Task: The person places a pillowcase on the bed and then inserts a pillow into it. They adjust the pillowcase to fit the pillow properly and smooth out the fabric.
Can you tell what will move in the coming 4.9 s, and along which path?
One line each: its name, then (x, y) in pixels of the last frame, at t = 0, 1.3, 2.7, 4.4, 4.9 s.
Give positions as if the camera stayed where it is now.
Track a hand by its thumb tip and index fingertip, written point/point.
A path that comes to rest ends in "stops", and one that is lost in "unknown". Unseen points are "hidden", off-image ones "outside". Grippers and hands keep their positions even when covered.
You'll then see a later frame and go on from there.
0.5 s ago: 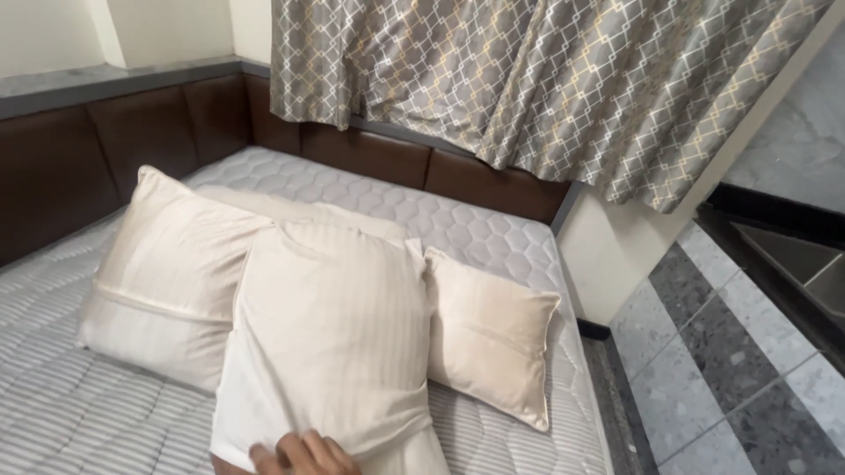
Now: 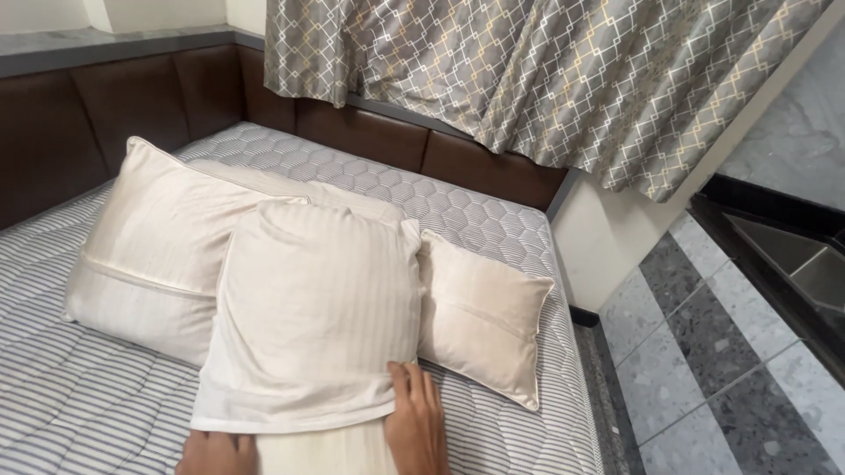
left hand: (241, 446)/(194, 438) (231, 434)/(217, 433) (297, 431)/(282, 421) (324, 417)/(324, 404) (335, 422)/(327, 414)
right hand: (405, 399)/(393, 364) (431, 416)/(430, 394) (363, 432)/(367, 409) unknown

